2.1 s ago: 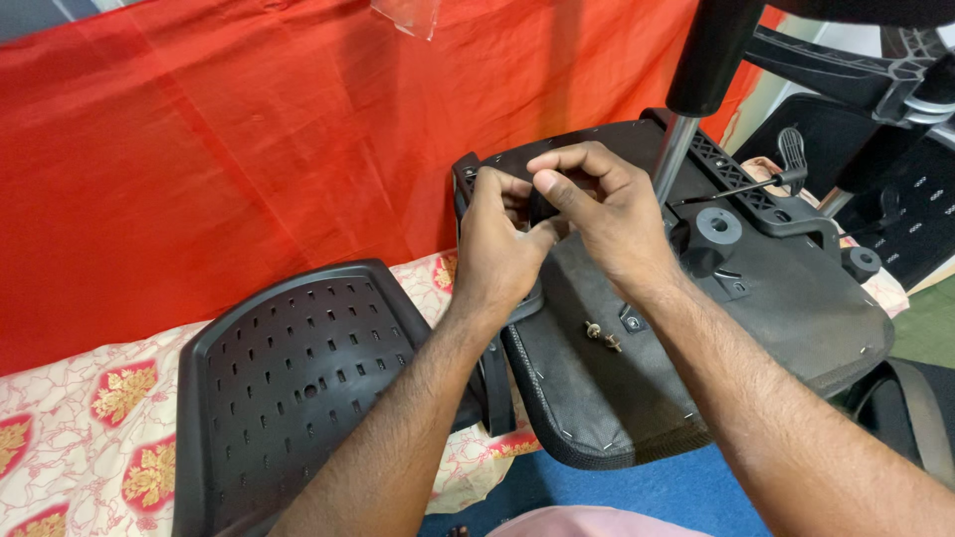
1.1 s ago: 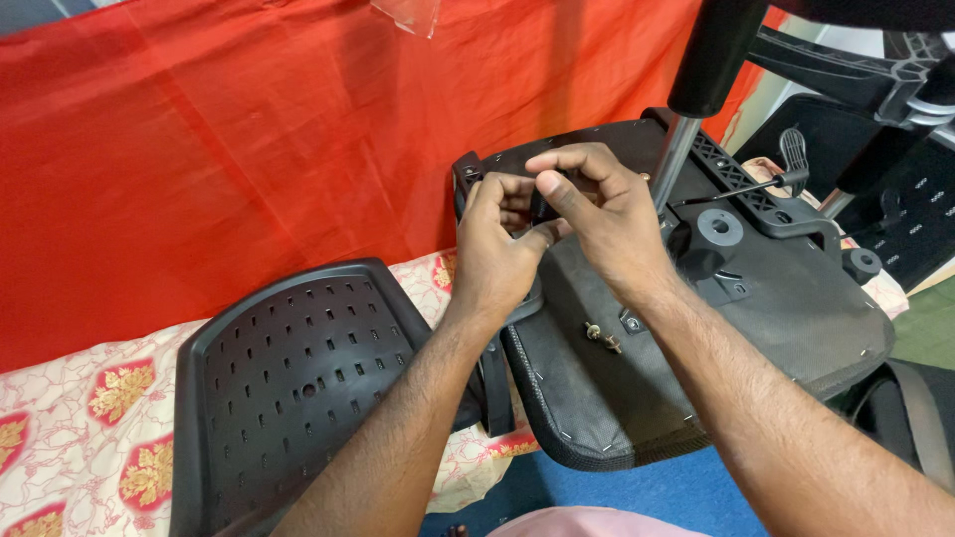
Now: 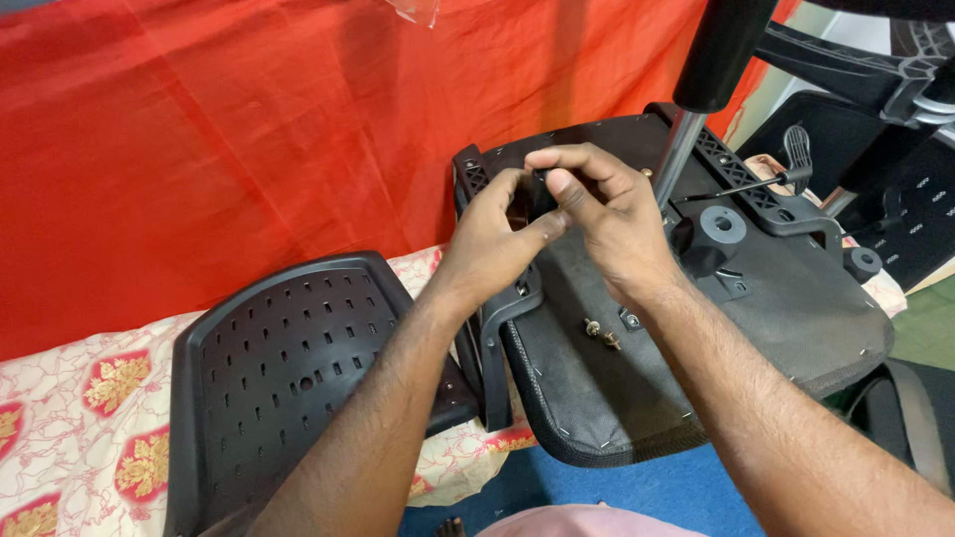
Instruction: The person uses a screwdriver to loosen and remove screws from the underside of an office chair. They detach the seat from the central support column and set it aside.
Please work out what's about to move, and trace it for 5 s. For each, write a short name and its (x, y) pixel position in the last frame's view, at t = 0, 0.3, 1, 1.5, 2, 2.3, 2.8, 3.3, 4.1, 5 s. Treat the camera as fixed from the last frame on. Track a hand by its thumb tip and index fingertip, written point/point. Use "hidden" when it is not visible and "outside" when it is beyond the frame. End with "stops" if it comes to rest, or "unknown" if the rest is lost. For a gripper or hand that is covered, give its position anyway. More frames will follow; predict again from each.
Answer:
left hand: (562, 221)/(547, 192) (554, 218)/(542, 192) (554, 220)/(549, 189) (571, 216)/(543, 194) (551, 207)/(526, 182) (557, 210)/(543, 182) (556, 213)/(524, 188) (551, 218)/(548, 178) (547, 212)/(527, 188) (559, 216)/(547, 190)
right hand: (550, 178)/(535, 165) (563, 172)/(537, 159) (563, 176)/(547, 167) (548, 177)/(536, 173) (532, 189)/(523, 163) (537, 182)/(534, 158) (528, 183)/(531, 167) (552, 169)/(529, 166) (532, 176)/(525, 158) (538, 179)/(530, 165)

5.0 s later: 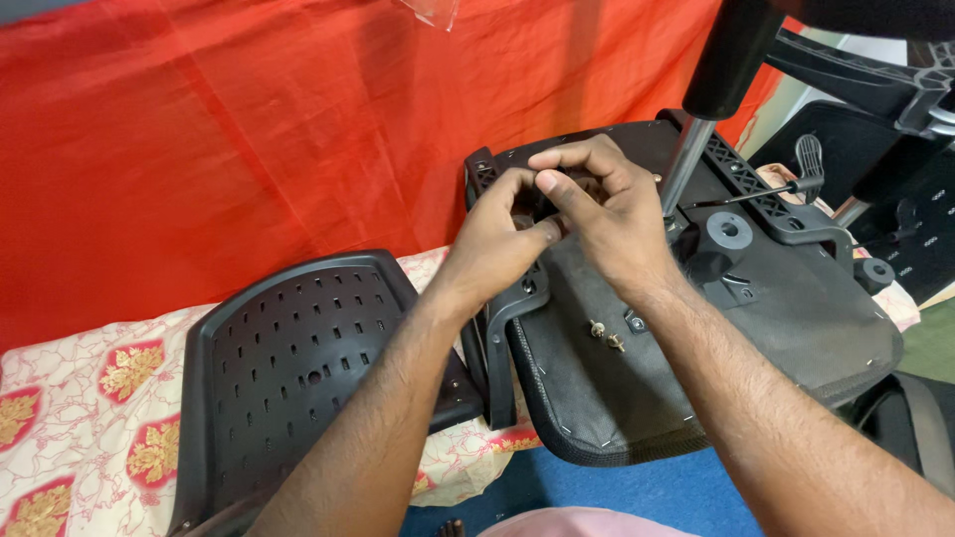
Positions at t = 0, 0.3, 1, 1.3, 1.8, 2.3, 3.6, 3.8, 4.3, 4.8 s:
left hand: (568, 220)/(557, 193) (552, 213)/(543, 189) (553, 215)/(549, 185) (563, 218)/(518, 192) (559, 215)/(538, 189) (553, 216)/(549, 186) (556, 221)/(536, 192) (554, 229)/(548, 188) (565, 227)/(543, 205) (562, 219)/(532, 194)
right hand: (548, 182)/(541, 168) (563, 168)/(541, 161) (555, 168)/(532, 166) (528, 186)/(533, 177) (542, 185)/(535, 165) (564, 168)/(539, 166) (536, 187)/(533, 166) stops

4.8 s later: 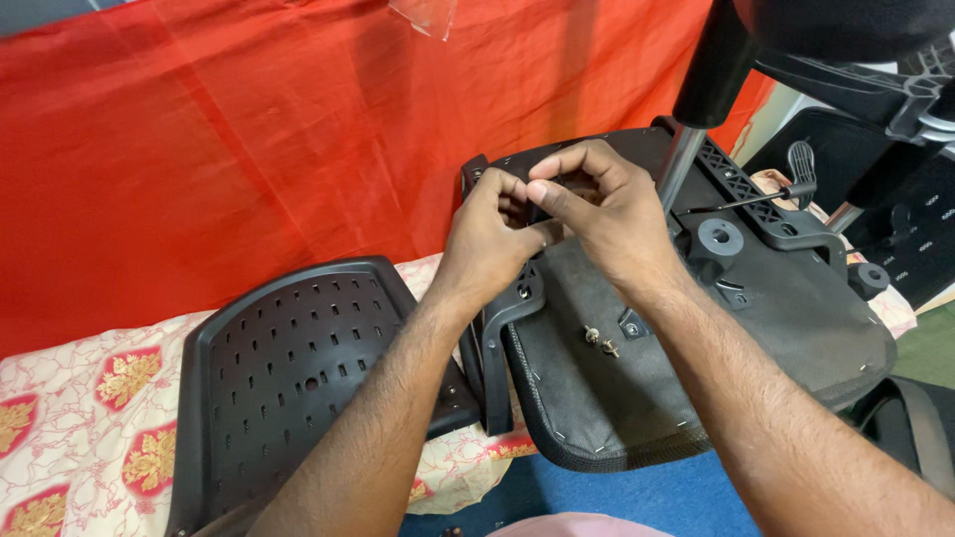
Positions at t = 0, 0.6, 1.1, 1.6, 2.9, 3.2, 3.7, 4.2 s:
left hand: (562, 226)/(533, 201) (562, 234)/(541, 208) (563, 235)/(536, 208) (559, 230)/(537, 201) (556, 224)/(550, 199) (559, 227)/(543, 205) (551, 229)/(550, 200) (554, 231)/(555, 202)
right hand: (538, 191)/(539, 177) (541, 191)/(541, 177) (531, 196)/(541, 183) (542, 190)/(543, 172) (548, 188)/(544, 174) (551, 185)/(544, 168) (562, 187)/(547, 168) (566, 190)/(548, 170)

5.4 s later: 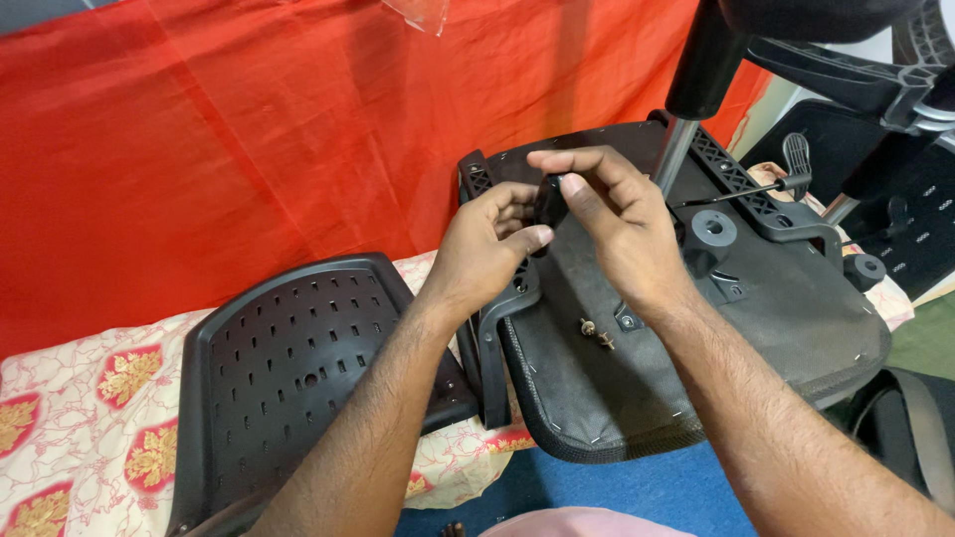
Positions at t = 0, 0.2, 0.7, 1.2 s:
right hand: (571, 191)/(553, 174) (541, 201)/(546, 187) (546, 198)/(542, 180) (556, 187)/(546, 171)

